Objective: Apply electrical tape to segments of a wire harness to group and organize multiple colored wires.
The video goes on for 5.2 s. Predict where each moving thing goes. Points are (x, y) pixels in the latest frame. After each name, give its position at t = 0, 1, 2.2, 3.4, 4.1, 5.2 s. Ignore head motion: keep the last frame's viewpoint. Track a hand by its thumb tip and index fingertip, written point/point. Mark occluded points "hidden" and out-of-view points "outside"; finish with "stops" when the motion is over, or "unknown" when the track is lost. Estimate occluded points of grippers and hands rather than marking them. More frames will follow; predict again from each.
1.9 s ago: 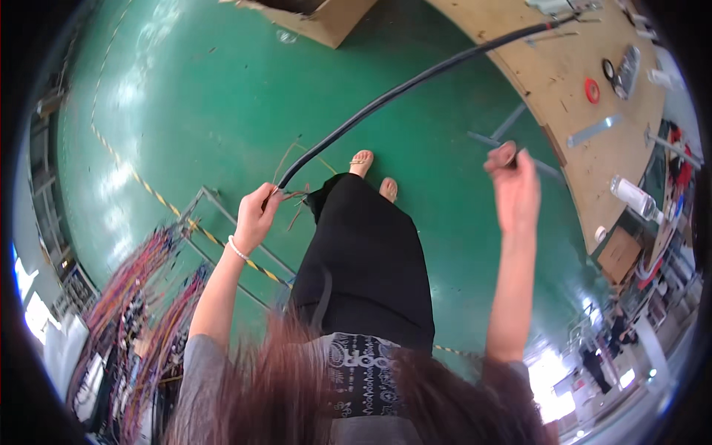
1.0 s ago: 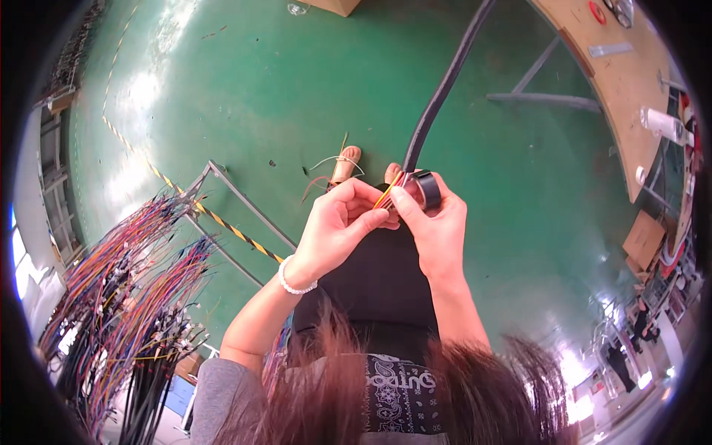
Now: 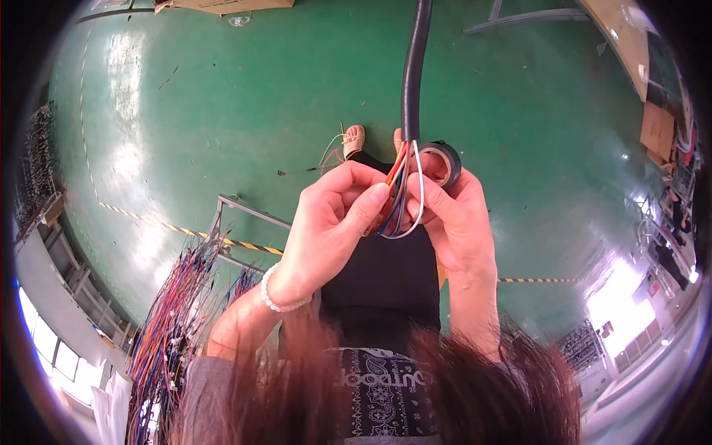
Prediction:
black-sleeved wire harness: (411, 139) (400, 124) (421, 133) (427, 134) (408, 112) (434, 157)
black electrical tape roll: (438, 166) (441, 140) (451, 162) (455, 166) (471, 213) (432, 261)
left hand: (385, 192)/(384, 190) (402, 169)/(396, 160) (398, 168)/(399, 168) (419, 198)/(403, 179) (337, 255)/(339, 268) (447, 151)/(457, 161)
right hand: (419, 174)/(412, 161) (410, 144)/(414, 146) (423, 173)/(423, 167) (414, 173)/(419, 170) (463, 199)/(455, 207) (421, 250)/(417, 244)

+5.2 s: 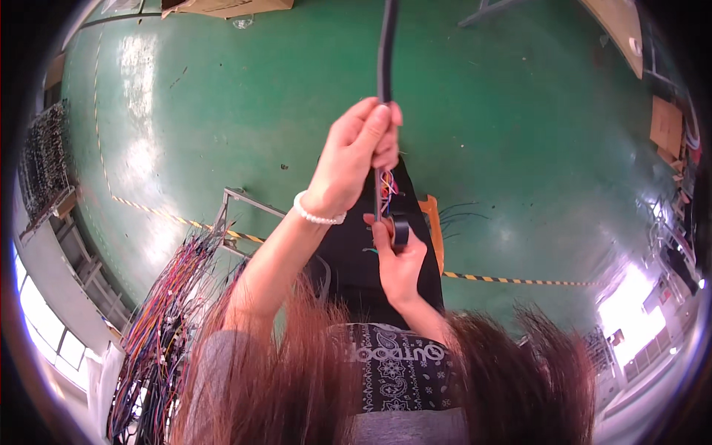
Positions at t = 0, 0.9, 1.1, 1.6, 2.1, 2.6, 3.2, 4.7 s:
black-sleeved wire harness: (384, 122) (309, 99) (309, 100) (303, 87) (311, 87) (325, 80) (329, 83) (349, 89)
black electrical tape roll: (396, 233) (346, 128) (329, 133) (321, 79) (329, 80) (309, 91) (336, 90) (342, 93)
left hand: (384, 109)/(400, 121) (316, 125)/(310, 128) (313, 123)/(312, 124) (283, 99)/(296, 85) (303, 100)/(315, 88) (323, 101)/(324, 96) (314, 93)/(332, 107) (327, 95)/(352, 146)
right hand: (384, 221)/(381, 215) (331, 160)/(362, 141) (324, 156)/(351, 147) (320, 77)/(342, 82) (327, 68)/(357, 80) (318, 104)/(315, 85) (360, 96)/(357, 90) (373, 111)/(364, 82)

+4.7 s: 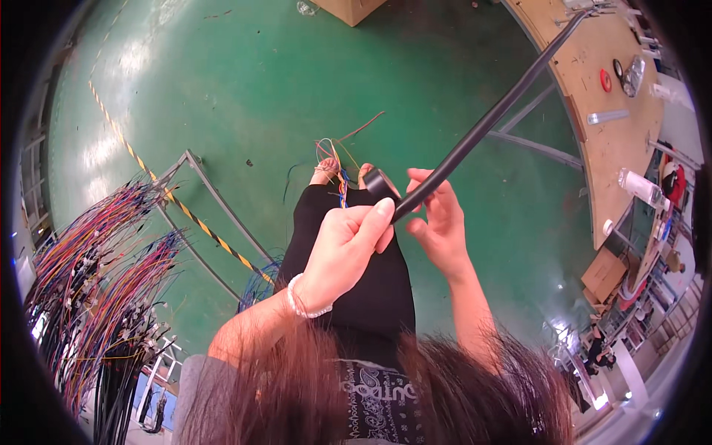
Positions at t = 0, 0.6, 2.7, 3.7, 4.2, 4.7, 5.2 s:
black-sleeved wire harness: (403, 207) (400, 209) (402, 233) (425, 236) (417, 229) stops
black electrical tape roll: (380, 186) (372, 201) (391, 223) (420, 279) (391, 242) (374, 246) (363, 259)
left hand: (384, 201)/(378, 251) (385, 216)/(381, 248) (386, 227)/(382, 267) (365, 287)/(360, 292) (364, 283)/(359, 291) (370, 292)/(367, 291) (360, 304)/(356, 304)
right hand: (397, 219)/(402, 187) (412, 202)/(429, 204) (426, 224)/(416, 222) (429, 280)/(407, 261) (415, 247)/(385, 224) (390, 251)/(382, 232) (380, 261)/(385, 253)

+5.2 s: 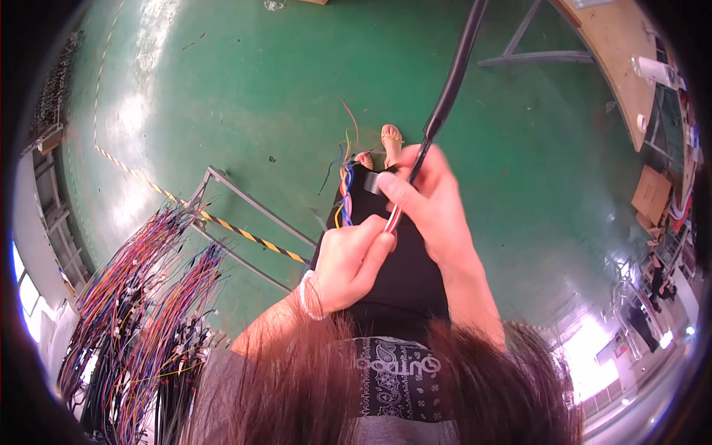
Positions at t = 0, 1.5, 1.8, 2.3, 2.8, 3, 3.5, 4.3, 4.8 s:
black-sleeved wire harness: (429, 133) (414, 163) (420, 169) (422, 188) (420, 185) (419, 182) (408, 198) (401, 127) (398, 140)
black electrical tape roll: (376, 184) (369, 208) (365, 213) (384, 261) (390, 256) (367, 229) (365, 224) (344, 228) (341, 221)
steel ruler: (592, 1) (592, 1) (592, 1) (592, 1) (592, 1) (592, 1) (592, 1) (592, 1) (576, 16)
left hand: (388, 240)/(385, 242) (373, 239)/(374, 253) (378, 248)/(369, 249) (374, 267)/(361, 270) (374, 261)/(370, 260) (380, 266)/(372, 265) (373, 265)/(374, 282) (343, 238)/(355, 271) (351, 241)/(361, 252)
right hand: (394, 180)/(399, 172) (385, 226)/(372, 211) (384, 233)/(398, 212) (387, 263)/(382, 243) (394, 264)/(384, 234) (382, 248)/(394, 234) (394, 248)/(371, 221) (560, 66)/(561, 60) (561, 15)/(562, 25)

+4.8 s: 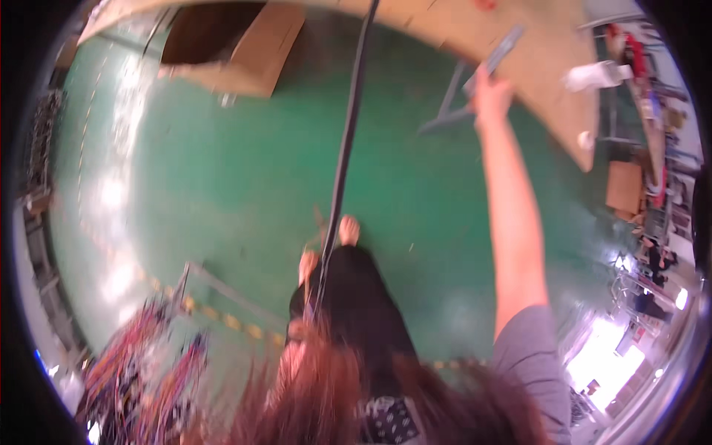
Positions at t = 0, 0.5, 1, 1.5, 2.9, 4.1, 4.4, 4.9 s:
black-sleeved wire harness: (328, 247) (310, 273) (299, 298) (295, 298) (289, 271) (292, 297) (300, 301) (299, 301)
black electrical tape roll: (284, 327) (281, 322) (276, 322) (273, 322) (260, 321) (269, 322) (281, 345) (311, 358)
steel ruler: (495, 58) (354, 301) (303, 340) (300, 338) (424, 232) (472, 68) stops
left hand: (299, 339)/(310, 346) (294, 336)/(304, 340) (288, 336)/(300, 337) (284, 336)/(298, 335) (273, 337)/(284, 347) (279, 341)/(281, 339) (291, 348)/(287, 347) (289, 345)/(285, 341)
right hand: (475, 67)/(479, 77) (359, 359)/(363, 344) (296, 380)/(301, 371) (292, 377)/(297, 368) (408, 262)/(409, 259) (276, 326)/(279, 319) (294, 358)/(293, 352) (277, 339)/(272, 329)

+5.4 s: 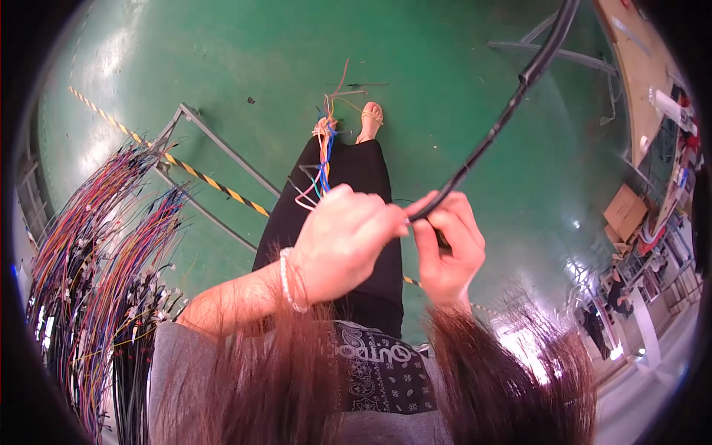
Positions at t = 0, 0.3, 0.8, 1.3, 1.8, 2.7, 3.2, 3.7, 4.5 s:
black-sleeved wire harness: (467, 167) (499, 182) (444, 126) (476, 94) (465, 98) (464, 98) (455, 88) (462, 102) (483, 111)
black electrical tape roll: (441, 236) (464, 263) (491, 104) (491, 113) (450, 110) (475, 122) (460, 128) (438, 91) (478, 97)
left hand: (390, 228)/(391, 221) (411, 253)/(415, 241) (379, 207)/(381, 195) (447, 108)/(453, 120) (446, 119)/(425, 105) (444, 125)/(447, 102) (428, 114)/(433, 97) (443, 124)/(442, 140) (456, 143)/(460, 176)
right hand: (410, 217)/(416, 215) (430, 249)/(433, 246) (512, 85)/(498, 92) (504, 81)/(480, 79) (460, 77)/(443, 98) (505, 80)/(470, 93) (465, 165)/(476, 140) (483, 71)/(492, 52) (493, 114)/(434, 75)

